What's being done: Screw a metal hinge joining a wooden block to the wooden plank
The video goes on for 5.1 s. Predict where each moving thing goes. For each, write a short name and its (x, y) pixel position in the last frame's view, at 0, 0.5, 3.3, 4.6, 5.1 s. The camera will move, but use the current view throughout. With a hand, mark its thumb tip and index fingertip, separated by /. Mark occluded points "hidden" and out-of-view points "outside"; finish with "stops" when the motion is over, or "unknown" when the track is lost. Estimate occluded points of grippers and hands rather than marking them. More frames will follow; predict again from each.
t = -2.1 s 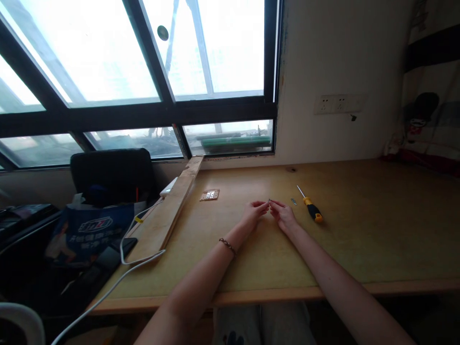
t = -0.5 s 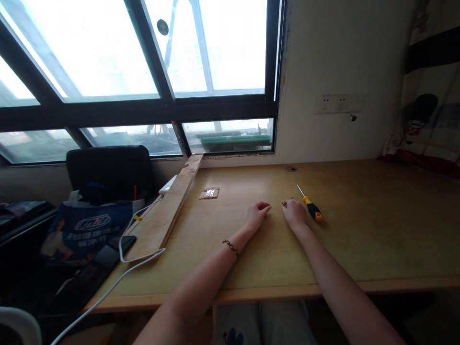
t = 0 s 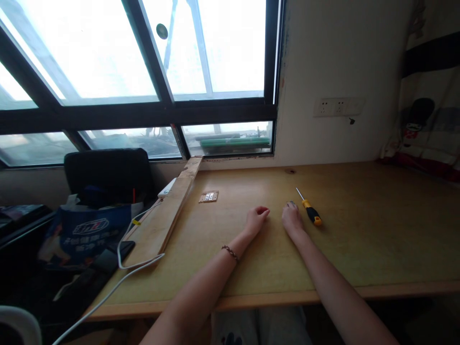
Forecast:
long wooden plank: (169, 209) (169, 209) (265, 203) (244, 177) (244, 177)
small wooden block: (208, 197) (208, 197) (208, 197) (212, 197) (238, 199)
metal hinge: (209, 196) (209, 196) (209, 196) (212, 195) (238, 199)
left hand: (270, 211)/(270, 211) (269, 211)/(270, 214) (253, 206)/(254, 214) (217, 199)/(208, 194) (243, 206)/(237, 199)
right hand: (287, 209)/(283, 208) (287, 208)/(283, 206) (272, 224)/(271, 219) (278, 199)/(278, 210) (246, 199)/(248, 199)

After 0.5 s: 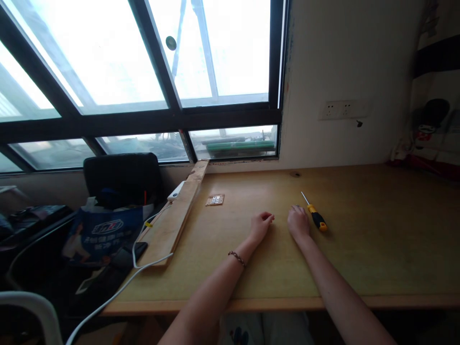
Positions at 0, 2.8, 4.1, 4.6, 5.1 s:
long wooden plank: (178, 211) (270, 210) (250, 189) stops
small wooden block: (215, 200) (215, 200) (218, 200) (244, 203) (255, 204)
metal hinge: (216, 199) (216, 199) (218, 198) (244, 204) (258, 207)
left hand: (274, 216)/(275, 218) (258, 210)/(259, 218) (223, 202)/(215, 197) (249, 210)/(243, 204) (251, 211)/(243, 204)
right hand: (292, 212)/(288, 210) (278, 228)/(276, 224) (283, 204)/(283, 214) (251, 203)/(253, 203) (259, 206)/(265, 199)

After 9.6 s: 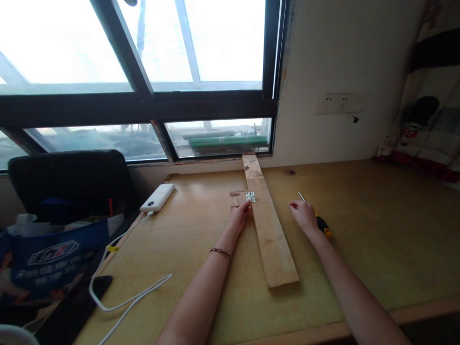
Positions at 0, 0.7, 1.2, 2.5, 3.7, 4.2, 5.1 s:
small metal screw: hidden (291, 210) (272, 195) (249, 194) (249, 195) (251, 196) hidden
right hand: (290, 204)/(289, 205) (291, 210)/(293, 214) (272, 195)/(272, 194) (249, 192)/(247, 190) (247, 193)/(249, 194) (266, 191)/(266, 191) (296, 214)/(292, 214)

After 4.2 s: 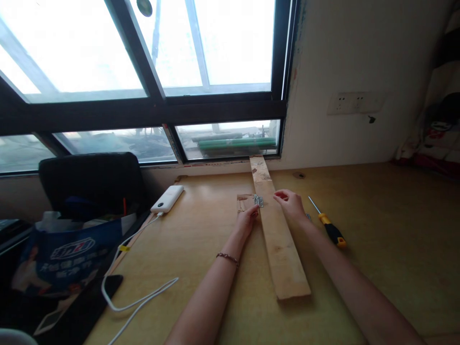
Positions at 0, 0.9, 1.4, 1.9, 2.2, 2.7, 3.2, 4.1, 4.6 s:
small metal screw: hidden hidden hidden hidden (300, 217) (303, 216) (302, 216) (260, 197) (259, 197)
right hand: (275, 195)/(275, 195) (306, 220)/(302, 220) (306, 222)/(304, 224) (307, 220)/(302, 218) (304, 220)/(299, 219) (307, 221)/(302, 218) (308, 221)/(301, 217) (260, 195)/(260, 194) (258, 196)/(261, 195)

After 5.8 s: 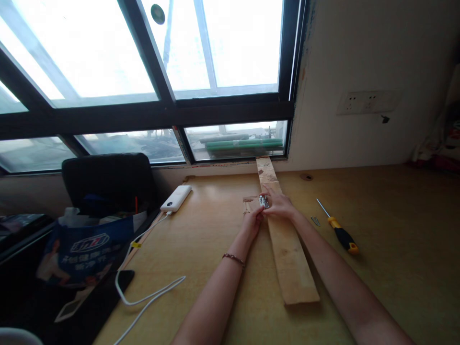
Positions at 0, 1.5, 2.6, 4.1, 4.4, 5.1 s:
yellow and black screwdriver: (339, 229) (339, 229) (324, 223) (191, 171) (213, 173) (234, 178)
left hand: (264, 207)/(261, 207) (253, 209)/(250, 204) (298, 226)/(308, 216) (187, 165)/(208, 175) (232, 166)/(228, 171) (248, 176)/(243, 178)
right hand: (264, 212)/(262, 185) (266, 208)/(266, 184) (327, 216)/(326, 207) (261, 213)/(261, 184) (261, 212)/(261, 193) (262, 212)/(262, 193)

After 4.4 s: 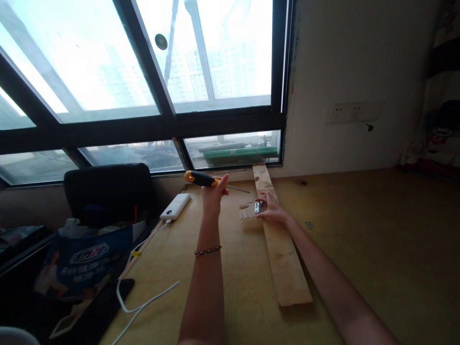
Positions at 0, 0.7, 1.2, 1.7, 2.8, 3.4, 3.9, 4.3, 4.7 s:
yellow and black screwdriver: (210, 182) (230, 187) (232, 188) (233, 187) (248, 181) (239, 185) (240, 183) (240, 186) (241, 187)
left hand: (227, 176)/(224, 180) (243, 184)/(239, 186) (245, 185)/(240, 187) (247, 185)/(242, 187) (254, 187)/(247, 179) (248, 183)/(240, 184) (248, 186)/(238, 181) (252, 185)/(237, 178) (253, 186)/(237, 178)

